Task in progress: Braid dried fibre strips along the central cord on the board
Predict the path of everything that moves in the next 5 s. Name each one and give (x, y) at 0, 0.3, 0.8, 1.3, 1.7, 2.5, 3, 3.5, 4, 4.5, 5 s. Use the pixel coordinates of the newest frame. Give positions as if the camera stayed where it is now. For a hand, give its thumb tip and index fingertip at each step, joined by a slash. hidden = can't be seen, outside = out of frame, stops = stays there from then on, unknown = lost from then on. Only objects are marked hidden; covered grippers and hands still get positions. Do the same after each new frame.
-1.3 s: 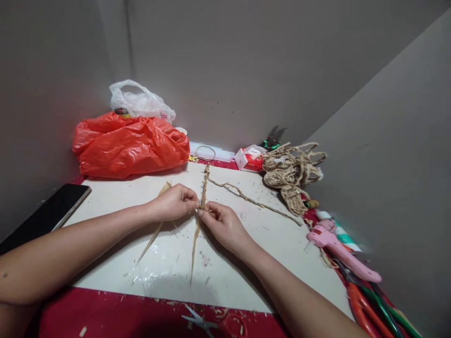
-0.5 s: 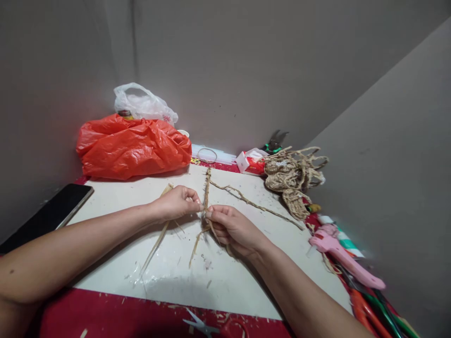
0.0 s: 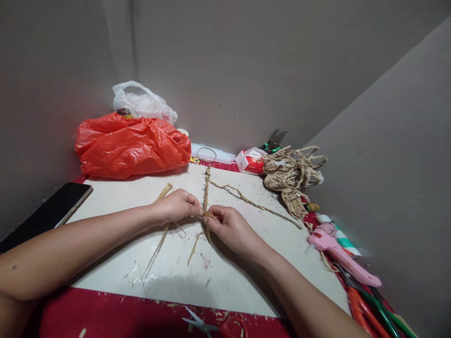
left hand: (203, 214)/(201, 217) (202, 215)/(202, 219) (204, 216)/(203, 218) (206, 209)/(200, 211) (207, 209)/(202, 210) (204, 212)/(200, 223) (202, 221)/(207, 204) (202, 227)/(214, 196) (202, 212)/(202, 222) (209, 212)/(200, 220) (202, 215)/(197, 222)
right hand: (204, 219)/(213, 228) (213, 219)/(218, 232) (197, 227)/(198, 244) (188, 251)/(200, 269) (202, 206)/(198, 219) (202, 212)/(205, 225) (204, 215)/(216, 226) (204, 215)/(214, 228) (204, 216)/(208, 223) (202, 216)/(206, 226) (208, 218)/(210, 227)

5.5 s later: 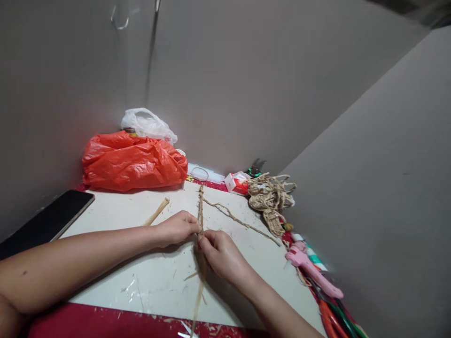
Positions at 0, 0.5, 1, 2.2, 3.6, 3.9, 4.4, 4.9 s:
flat dried fibre strip: (156, 214) (156, 214) (156, 214) (138, 226) (161, 259) (172, 247) (144, 230) (117, 215)
left hand: (200, 231)/(194, 235) (205, 234)/(199, 235) (200, 236)/(198, 242) (172, 198)/(164, 199) (203, 237)/(190, 231) (207, 227)/(193, 220) (132, 136)/(117, 148) (214, 243)/(198, 236)
right hand: (201, 236)/(201, 252) (210, 239)/(212, 258) (196, 228)/(203, 242) (202, 232)/(206, 236) (196, 230)/(200, 237) (195, 231)/(195, 237) (191, 233)/(193, 240) (201, 230)/(205, 237)

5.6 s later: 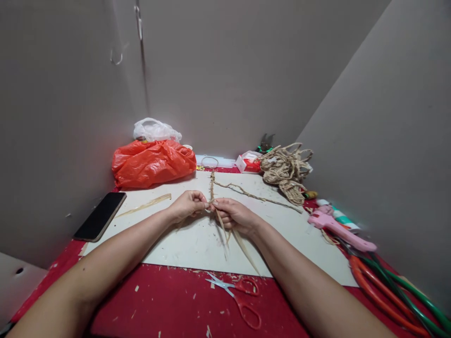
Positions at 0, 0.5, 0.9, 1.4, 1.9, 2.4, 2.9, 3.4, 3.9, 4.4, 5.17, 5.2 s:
left hand: (214, 206)/(205, 203) (211, 203)/(208, 203) (210, 206)/(209, 206) (205, 211)/(209, 211) (207, 206)/(208, 208) (208, 206)/(210, 210) (211, 209)/(206, 213) (210, 210)/(207, 215) (212, 206)/(208, 210) (209, 207)/(205, 209) (209, 211)/(210, 216) (209, 211)/(209, 216)
right hand: (212, 204)/(215, 210) (213, 204)/(214, 210) (212, 205)/(213, 211) (212, 206)/(218, 210) (209, 207)/(211, 212) (208, 209)/(216, 212) (214, 213)/(214, 218) (215, 213)/(219, 224) (207, 216)/(207, 230) (215, 202)/(218, 211) (207, 207)/(213, 217) (207, 207)/(212, 217)

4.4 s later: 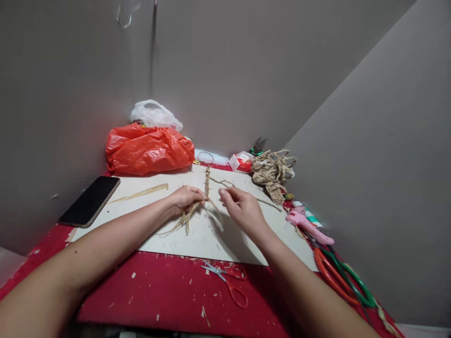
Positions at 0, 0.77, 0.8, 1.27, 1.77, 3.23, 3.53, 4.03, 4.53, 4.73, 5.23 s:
flat dried fibre strip: (140, 193) (140, 193) (140, 193) (140, 193) (140, 193) (138, 176) (209, 206) (210, 228) (212, 232) (205, 233) (195, 239)
left hand: (209, 199)/(205, 201) (208, 203)/(207, 208) (207, 203)/(207, 208) (210, 213)/(213, 217) (210, 194)/(211, 201) unknown
right hand: (218, 194)/(217, 203) (207, 198)/(211, 209) (207, 199)/(210, 208) (206, 200)/(216, 209) (211, 202)/(212, 207) (166, 175)/(168, 176) (236, 185)/(237, 185) (209, 216)/(210, 211) (208, 213)/(213, 215) (205, 208)/(211, 213) (205, 212)/(209, 217)

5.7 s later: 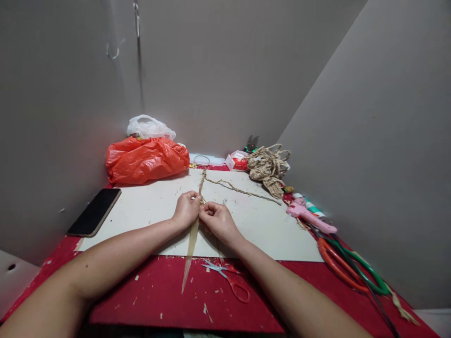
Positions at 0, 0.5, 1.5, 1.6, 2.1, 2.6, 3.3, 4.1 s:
flat dried fibre strip: (192, 242) (197, 245) (374, 174) (285, 182) (233, 202) (157, 189) stops
right hand: (199, 213)/(203, 216) (201, 214)/(204, 216) (296, 175)/(295, 176) (252, 193)/(253, 194) (210, 192)/(213, 199) (201, 184)/(203, 192) (211, 200)/(207, 200) (210, 198)/(208, 195)

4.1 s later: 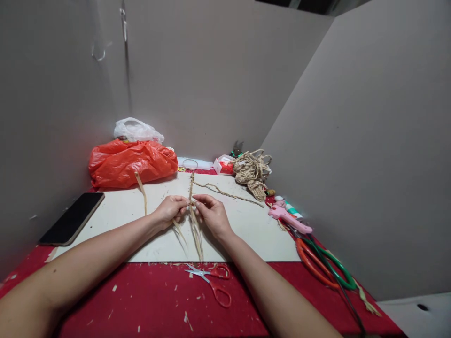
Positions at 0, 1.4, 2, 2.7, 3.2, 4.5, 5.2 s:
left hand: (193, 203)/(191, 207) (192, 203)/(188, 212) (193, 205)/(192, 208) (192, 207)/(189, 207) (195, 205)/(189, 206) (191, 208)/(191, 206) (189, 211)/(193, 213)
right hand: (194, 202)/(193, 199) (194, 208)/(194, 214) (195, 206)/(196, 214) (196, 209)/(197, 217) (191, 212)/(190, 225) (191, 209)/(197, 214) (191, 206)/(200, 213)

